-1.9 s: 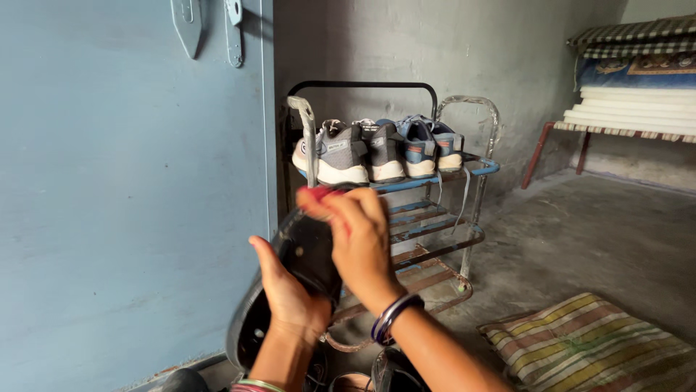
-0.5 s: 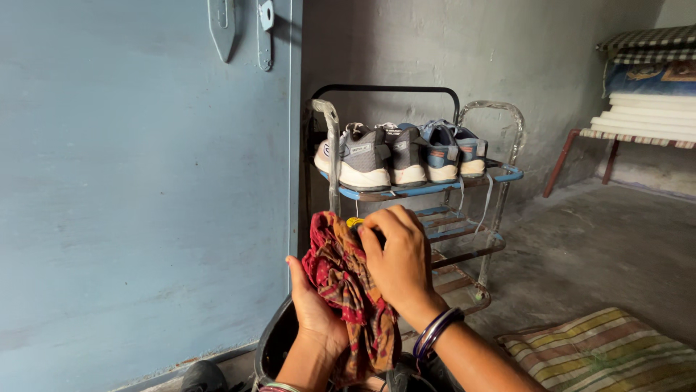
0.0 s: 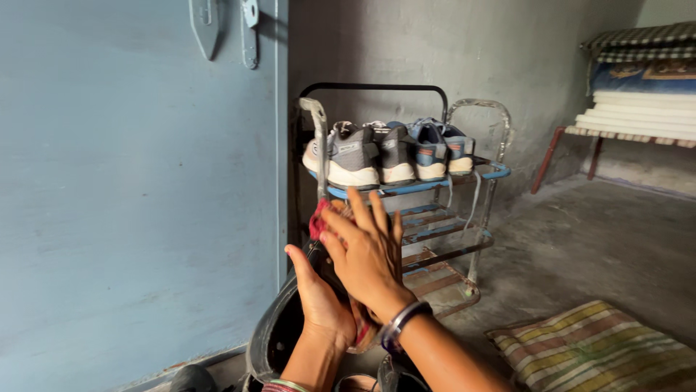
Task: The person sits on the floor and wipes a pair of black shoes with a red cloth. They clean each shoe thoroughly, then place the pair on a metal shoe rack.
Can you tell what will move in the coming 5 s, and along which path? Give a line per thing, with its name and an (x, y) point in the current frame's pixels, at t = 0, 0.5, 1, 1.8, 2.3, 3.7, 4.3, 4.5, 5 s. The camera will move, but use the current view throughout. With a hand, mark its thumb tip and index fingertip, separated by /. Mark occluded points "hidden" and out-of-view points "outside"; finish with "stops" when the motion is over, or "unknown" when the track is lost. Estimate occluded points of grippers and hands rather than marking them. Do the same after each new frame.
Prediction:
black leather slip-on shoe: (291, 310) (286, 282) (295, 279) (297, 291) (317, 243) (305, 300) (324, 229) (328, 275) (296, 305)
red patterned cloth: (324, 226) (318, 218) (376, 262) (347, 309) (356, 261) (289, 240) (364, 270) (328, 226) (375, 310)
left hand: (288, 251)/(337, 230) (297, 231)/(341, 210) (355, 275)/(358, 288) (365, 345)/(367, 326) (335, 246)/(365, 240) (306, 243)/(326, 223) (284, 218)/(320, 203) (310, 232)/(342, 221) (373, 299)/(372, 280)
right hand: (326, 237)/(326, 213) (326, 237)/(315, 218) (367, 207)/(361, 200) (320, 281)/(319, 248) (356, 244)/(356, 215) (302, 249)/(298, 229) (370, 215)/(359, 221) (335, 223)/(335, 207) (342, 259)/(342, 252)

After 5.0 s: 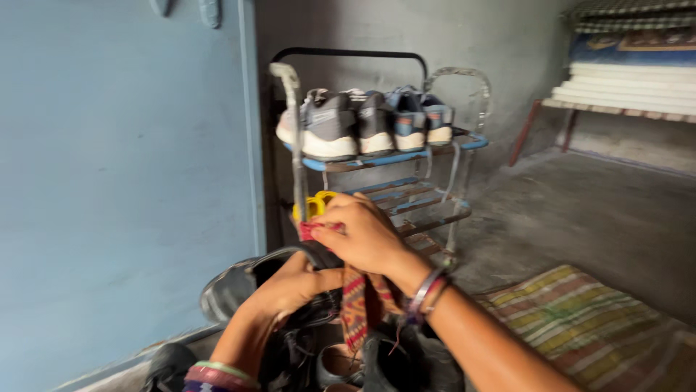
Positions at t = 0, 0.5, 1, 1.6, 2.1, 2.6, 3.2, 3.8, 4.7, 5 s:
black leather slip-on shoe: (272, 281) (293, 289) (276, 251) (319, 187) (287, 209) (282, 231) (290, 254) (277, 263) (307, 245) (291, 246)
red patterned cloth: (353, 283) (364, 304) (356, 293) (367, 266) (343, 310) (308, 194) (310, 193) (285, 213) (342, 185) (270, 230)
left hand: (351, 272)/(351, 254) (376, 354)/(387, 345) (347, 342)/(348, 332) (331, 220)/(349, 216) (261, 201)/(294, 191) (234, 208)/(296, 179) (347, 246)/(359, 253) (331, 251)/(342, 272) (265, 223)/(313, 204) (244, 221)/(281, 200)
right hand: (318, 232)/(319, 226) (299, 269)/(321, 272) (314, 269)/(318, 231) (366, 212)/(365, 179) (315, 249)/(328, 235) (319, 210)/(322, 178) (315, 202)/(315, 187) (299, 222)/(299, 204) (341, 190)/(336, 172) (285, 243)/(272, 232)

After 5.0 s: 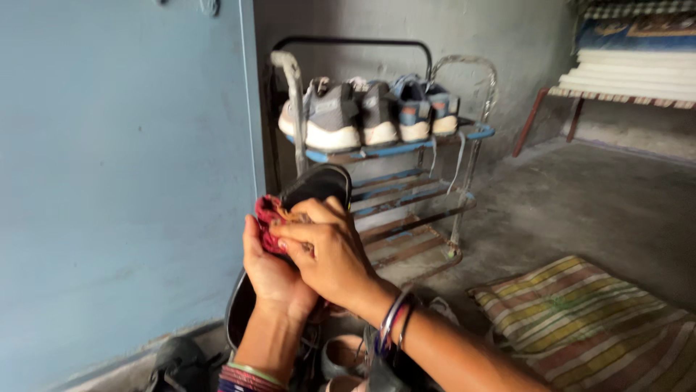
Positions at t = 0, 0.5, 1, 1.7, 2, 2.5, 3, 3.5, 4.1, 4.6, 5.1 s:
black leather slip-on shoe: (296, 240) (288, 253) (290, 251) (249, 278) (293, 250) (285, 264) (289, 269) (301, 270) (299, 273) (319, 278) (318, 301)
red patterned cloth: (275, 223) (287, 207) (312, 193) (273, 208) (321, 181) (286, 221) (284, 261) (291, 249) (301, 222) (340, 225) (408, 343)
left hand: (249, 214)/(285, 192) (247, 227)/(291, 203) (251, 222)/(305, 203) (236, 219)/(283, 191) (267, 222)/(315, 203) (239, 236)/(289, 210) (241, 262)/(286, 232) (255, 260)/(292, 233) (272, 246)/(306, 231) (287, 253)/(328, 238) (283, 286)/(319, 272)
right hand: (290, 236)/(277, 225) (297, 213)/(291, 217) (318, 195)/(315, 189) (276, 243)/(268, 219) (319, 199)/(318, 185) (308, 231)/(297, 220) (301, 278)/(287, 268) (305, 263)/(296, 260) (312, 235)/(300, 235) (349, 243)/(339, 237) (379, 314)/(366, 313)

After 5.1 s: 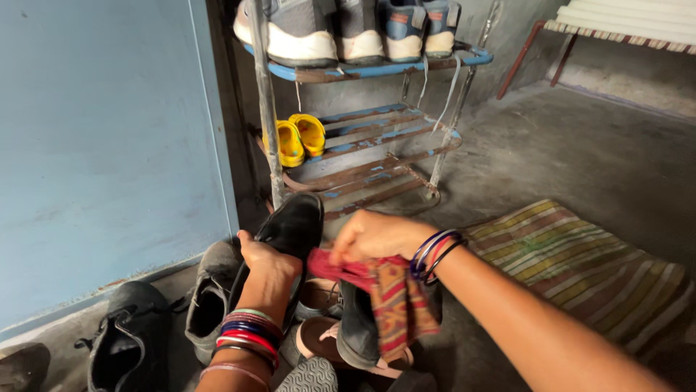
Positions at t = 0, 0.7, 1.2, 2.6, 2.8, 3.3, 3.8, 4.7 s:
black leather slip-on shoe: (283, 245) (294, 272) (296, 273) hidden hidden hidden hidden hidden
black leather slip-on shoe: (362, 321) (362, 310) (355, 300) (324, 253) (315, 197) (294, 125) (221, 185) (291, 59)
red patterned cloth: (381, 292) (406, 334) (390, 331) hidden hidden hidden hidden (328, 88)
left hand: (241, 228)/(284, 213) (271, 245)/(286, 241) (274, 244)/(287, 241) (303, 173)/(321, 198) (289, 152)/(311, 177) (261, 123)/(314, 154) (228, 151)/(244, 152) (331, 150)/(301, 125)
right hand: (350, 261)/(335, 260) (355, 307)/(387, 294) (350, 299)/(365, 286) (316, 281)/(321, 257) (312, 261)/(318, 241) (310, 218)/(317, 185) (256, 273)/(270, 254) (326, 128)/(333, 96)

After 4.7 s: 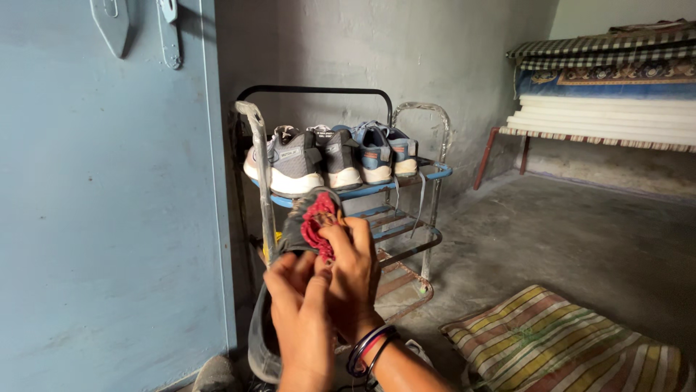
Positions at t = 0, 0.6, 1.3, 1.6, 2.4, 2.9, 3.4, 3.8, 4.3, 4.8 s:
black leather slip-on shoe: (299, 245) (305, 224) (212, 256) (223, 280) (260, 291) (241, 316) (243, 312) (222, 323) (245, 288) (260, 287)
red patterned cloth: (320, 225) (288, 241) (255, 281) (265, 211) (304, 195) (277, 224) (265, 222) (264, 236) (237, 219) (295, 195)
left hand: (325, 269)/(301, 250) (220, 253)/(298, 237) (132, 247)/(218, 218) (158, 254)/(233, 225) (289, 287)/(321, 288) (311, 310)/(316, 326) (311, 313)/(317, 320) (300, 312)/(312, 326) (208, 260)/(251, 241) (197, 262)/(267, 242)
right hand: (320, 253)/(324, 231) (297, 266)/(291, 251) (250, 315)/(263, 293) (248, 251)/(260, 214) (307, 202)/(307, 184) (289, 229)/(289, 222) (286, 230)/(288, 236) (287, 254)/(284, 243) (259, 236)/(253, 235) (309, 198)/(305, 193)

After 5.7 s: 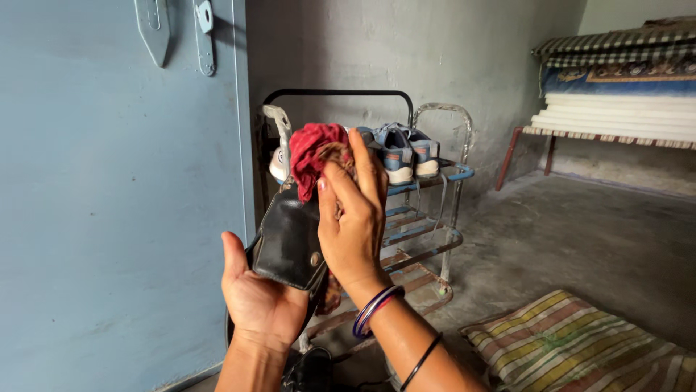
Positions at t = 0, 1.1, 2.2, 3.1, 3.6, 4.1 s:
black leather slip-on shoe: (288, 248) (284, 231) (283, 250) (271, 246) (278, 254) (280, 257)
red patterned cloth: (322, 161) (334, 160) (306, 197) (298, 241) (305, 222) (313, 198)
left hand: (225, 233)/(288, 214) (229, 257)/(266, 228) (220, 252)/(276, 224) (208, 257)/(261, 222) (218, 251)/(272, 224) (228, 241)/(277, 221)
right hand: (327, 185)/(327, 168) (332, 199)/(331, 166) (322, 222)/(314, 205) (311, 265)/(304, 253) (319, 260)/(309, 238) (323, 223)/(318, 201)

